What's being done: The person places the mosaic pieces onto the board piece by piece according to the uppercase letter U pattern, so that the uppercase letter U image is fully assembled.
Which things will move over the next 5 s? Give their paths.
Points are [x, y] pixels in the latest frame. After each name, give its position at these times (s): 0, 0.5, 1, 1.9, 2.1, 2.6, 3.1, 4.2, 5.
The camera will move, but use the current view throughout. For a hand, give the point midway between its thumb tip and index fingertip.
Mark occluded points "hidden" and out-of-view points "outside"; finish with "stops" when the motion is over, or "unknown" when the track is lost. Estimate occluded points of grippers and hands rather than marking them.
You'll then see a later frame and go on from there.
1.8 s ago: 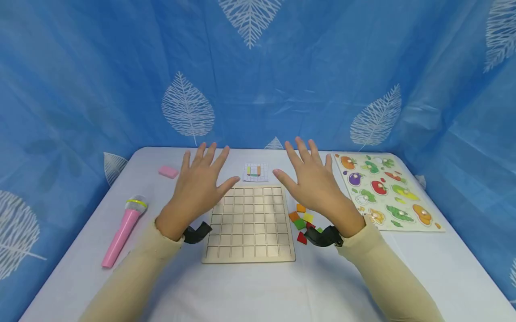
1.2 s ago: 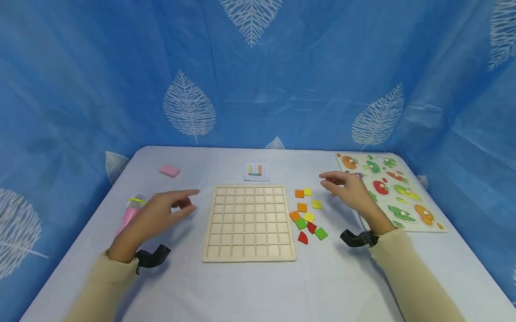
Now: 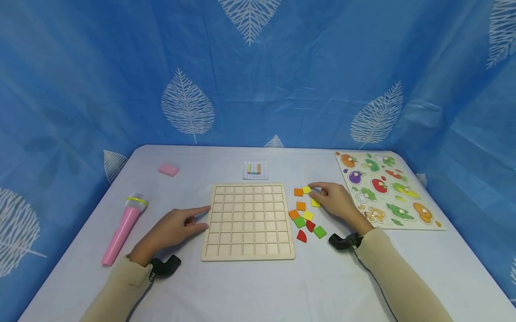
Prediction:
yellow square tile: [307, 190] [307, 189] [307, 190] [270, 189] [252, 192] [231, 196] stops
right hand: [312, 190] [311, 190] [311, 191] [273, 191] [255, 192] [233, 197] [232, 199] [270, 205] [320, 200]

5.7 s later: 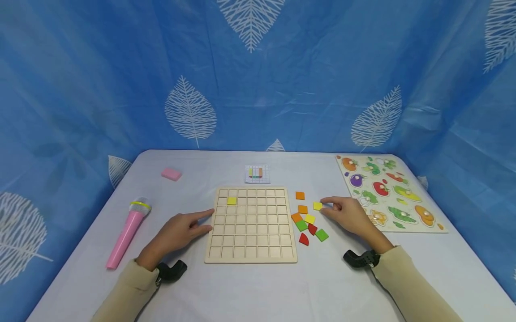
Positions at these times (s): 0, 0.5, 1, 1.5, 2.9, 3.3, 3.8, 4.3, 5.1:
yellow square tile: [318, 206] [317, 205] [317, 205] [317, 202] [234, 208] stops
right hand: [323, 207] [323, 207] [323, 207] [322, 205] [237, 209] [233, 209] [233, 209] [235, 210] [272, 219]

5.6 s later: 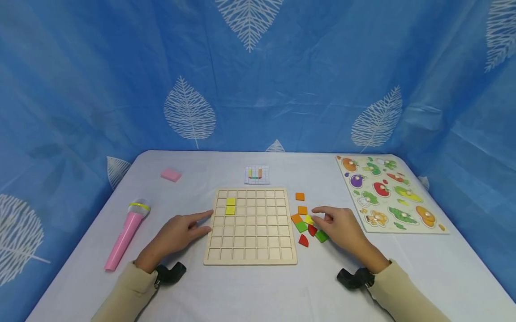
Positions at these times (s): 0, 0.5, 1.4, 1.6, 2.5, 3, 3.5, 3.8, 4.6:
yellow square tile: [308, 219] [309, 220] [309, 220] [310, 219] [310, 219] [311, 219] [310, 218] [303, 216] [259, 219]
right hand: [314, 218] [317, 222] [317, 223] [317, 223] [316, 223] [317, 223] [315, 222] [308, 220] [263, 222]

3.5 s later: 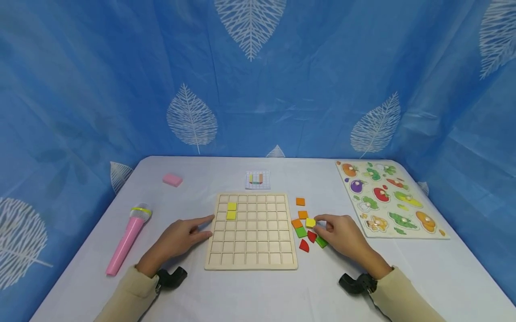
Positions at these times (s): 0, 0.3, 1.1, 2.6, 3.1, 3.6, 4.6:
yellow square tile: [310, 223] [304, 220] [260, 223] [231, 225] stops
right hand: [316, 226] [308, 224] [264, 226] [235, 225] [240, 229] [266, 244] [306, 249]

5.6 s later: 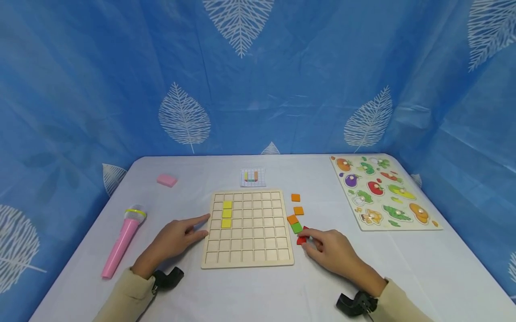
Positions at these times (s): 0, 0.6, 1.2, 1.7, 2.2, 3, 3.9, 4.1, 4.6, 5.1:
red quarter-circle tile: [301, 241] [300, 240] [298, 242] [298, 241] [299, 240] [300, 239] [273, 233] [259, 237] [232, 239] [225, 234]
right hand: [303, 242] [301, 243] [299, 244] [298, 245] [300, 243] [301, 243] [274, 237] [259, 240] [232, 243] [224, 237]

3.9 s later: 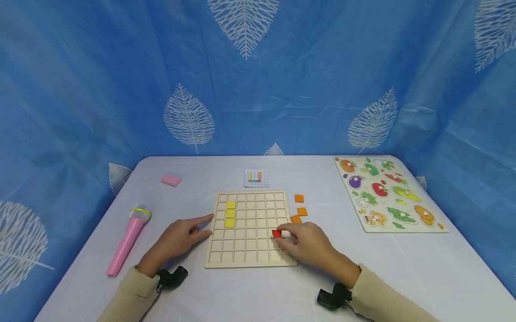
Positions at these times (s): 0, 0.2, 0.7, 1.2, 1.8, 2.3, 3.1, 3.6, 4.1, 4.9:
red quarter-circle tile: [277, 233] [262, 237] [236, 239] [229, 234] stops
right hand: [277, 238] [263, 240] [235, 243] [227, 237] [229, 235] [229, 234] [235, 237] [261, 231] [296, 229] [323, 239]

